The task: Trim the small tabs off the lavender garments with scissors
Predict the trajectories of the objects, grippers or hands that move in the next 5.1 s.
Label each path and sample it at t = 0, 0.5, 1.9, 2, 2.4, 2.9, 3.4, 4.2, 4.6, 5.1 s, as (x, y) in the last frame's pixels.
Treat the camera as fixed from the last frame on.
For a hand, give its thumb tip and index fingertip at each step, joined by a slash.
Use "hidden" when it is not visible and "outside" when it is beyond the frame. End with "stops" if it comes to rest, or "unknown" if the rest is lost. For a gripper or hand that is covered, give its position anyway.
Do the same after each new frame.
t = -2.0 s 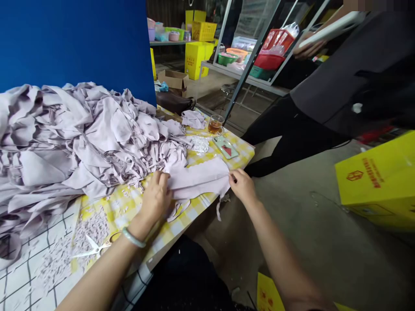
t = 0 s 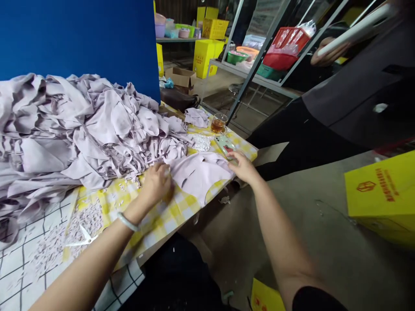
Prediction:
metal scissors: (89, 240) (89, 240) (100, 244) (97, 246) (89, 252) outside outside outside outside (18, 309)
lavender garment: (200, 173) (201, 175) (101, 238) stops
left hand: (173, 174)/(174, 165) (172, 187)/(178, 185) outside outside outside outside unknown
right hand: (227, 162)/(225, 156) (233, 163)/(226, 158) (109, 244)/(119, 230) unknown

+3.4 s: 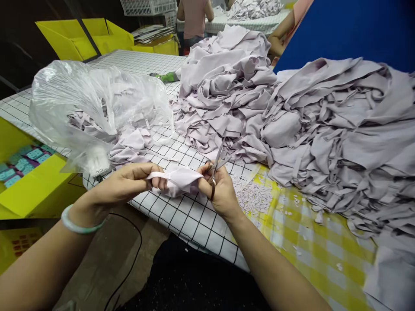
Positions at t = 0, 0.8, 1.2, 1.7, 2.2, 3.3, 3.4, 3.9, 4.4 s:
metal scissors: (214, 171) (226, 208) (247, 215) (251, 214) (256, 217) (211, 211) (213, 210) (204, 208) (179, 206)
lavender garment: (178, 180) (169, 184) (187, 187) (193, 187) (195, 189) (178, 193) (174, 189) (179, 197) (181, 192)
left hand: (162, 185)/(159, 189) (200, 185)/(206, 196) (231, 201)/(231, 217) (238, 204)/(240, 219) (242, 206)/(244, 221) (172, 157)/(174, 158) (166, 147)/(166, 147) (152, 189)/(156, 187) (160, 190)/(161, 191)
right hand: (194, 180)/(206, 170) (203, 210)/(215, 202) (228, 226)/(249, 232) (230, 224)/(251, 234) (235, 222)/(256, 240) (203, 213)/(206, 212) (202, 210)/(209, 210) (196, 209)/(201, 202) (175, 209)/(182, 201)

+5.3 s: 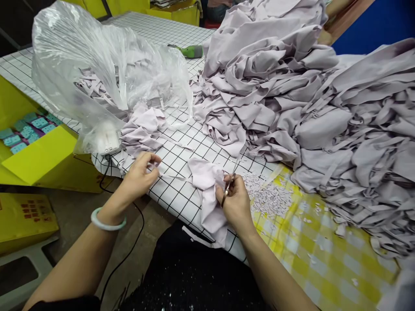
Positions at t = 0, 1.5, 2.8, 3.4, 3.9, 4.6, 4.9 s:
metal scissors: (230, 181) (236, 185) (272, 224) (276, 228) (279, 236) outside (269, 146)
lavender garment: (209, 192) (210, 187) (227, 189) (231, 192) (225, 200) (374, 59) (374, 59)
left hand: (161, 167)/(163, 163) (208, 195)/(213, 207) (271, 203)/(272, 219) (280, 212)/(282, 228) (213, 209)/(214, 198) (208, 126)/(208, 118) (184, 147)/(185, 147)
right hand: (215, 185)/(225, 180) (213, 188)/(222, 186) (255, 227)/(277, 240) (263, 228)/(282, 249) (250, 235)/(268, 208) (361, 76)/outside (250, 148)/(264, 141)

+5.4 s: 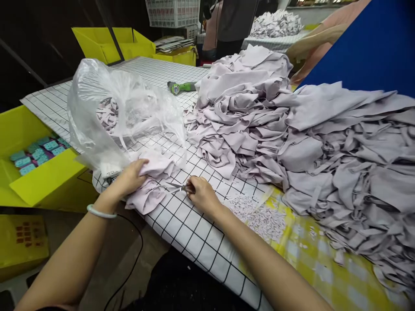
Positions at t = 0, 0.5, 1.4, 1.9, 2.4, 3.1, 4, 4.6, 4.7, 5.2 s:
metal scissors: (182, 187) (267, 259) (210, 193) (214, 218) (240, 239) (245, 240) (211, 231) (235, 175) (243, 166) (221, 195)
lavender garment: (148, 192) (152, 197) (165, 219) (195, 215) (224, 212) (235, 211) (191, 219) (196, 201) (195, 200) (177, 207)
left hand: (149, 170)/(149, 158) (182, 218)/(189, 230) (182, 217)/(192, 227) (210, 208)/(214, 225) (228, 219)/(231, 237) (237, 226)/(239, 242) (167, 201)/(165, 199) (189, 214)/(196, 197) (197, 225)/(203, 211) (154, 189)/(157, 188)
right hand: (190, 193)/(188, 189) (228, 256)/(242, 258) (187, 204)/(194, 200) (197, 223)/(204, 220) (223, 247)/(246, 258) (230, 244)/(250, 263) (196, 232)/(206, 221) (211, 181)/(220, 177) (215, 173)/(217, 172) (206, 202)/(212, 194)

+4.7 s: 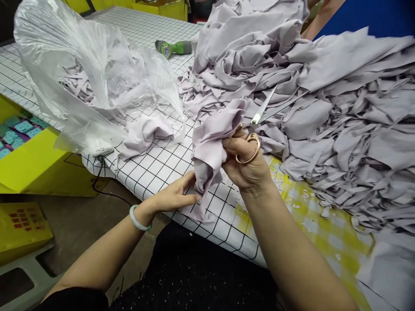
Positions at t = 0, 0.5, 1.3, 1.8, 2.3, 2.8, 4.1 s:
metal scissors: (254, 125) (224, 164) (228, 163) (212, 136) (210, 197) (223, 174) (253, 207)
lavender garment: (211, 151) (188, 172) (190, 174) (181, 166) (178, 172) (184, 173) (204, 179)
left hand: (200, 195)/(206, 181) (151, 163)/(155, 162) (168, 192)/(172, 202) (195, 188)/(193, 194) (189, 201)/(188, 204) (203, 199)/(209, 209) (254, 194)/(253, 207)
right hand: (221, 137)/(223, 137) (208, 172)/(214, 165) (206, 176)/(212, 173) (193, 139)/(200, 138) (196, 205)/(196, 194) (201, 187)/(205, 185) (240, 211)/(259, 225)

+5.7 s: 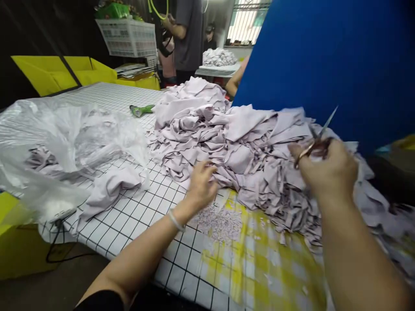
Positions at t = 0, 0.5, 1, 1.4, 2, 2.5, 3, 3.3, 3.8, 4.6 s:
metal scissors: (316, 142) (197, 197) (176, 206) (175, 214) (179, 192) (169, 215) (151, 230) (158, 214) (177, 234) (209, 251)
lavender garment: (109, 190) (123, 173) (137, 196) (136, 201) (140, 210) (138, 208) (131, 208) (129, 209) (136, 211) (145, 210)
left hand: (214, 174)/(215, 163) (134, 199)/(133, 189) (143, 212)/(145, 203) (154, 228)/(158, 231) (144, 249)/(141, 251) (152, 259)/(164, 261) (142, 256)/(148, 260) (139, 242)/(154, 256) (143, 247)/(151, 257) (193, 233)/(197, 248)
right hand: (289, 145)/(307, 143) (184, 201)/(196, 194) (170, 214)/(178, 206) (171, 220)/(174, 214) (166, 198)/(173, 189) (163, 227)/(162, 218) (160, 238)/(151, 234) (149, 223)/(152, 217) (162, 240)/(168, 237) (191, 263)/(213, 267)

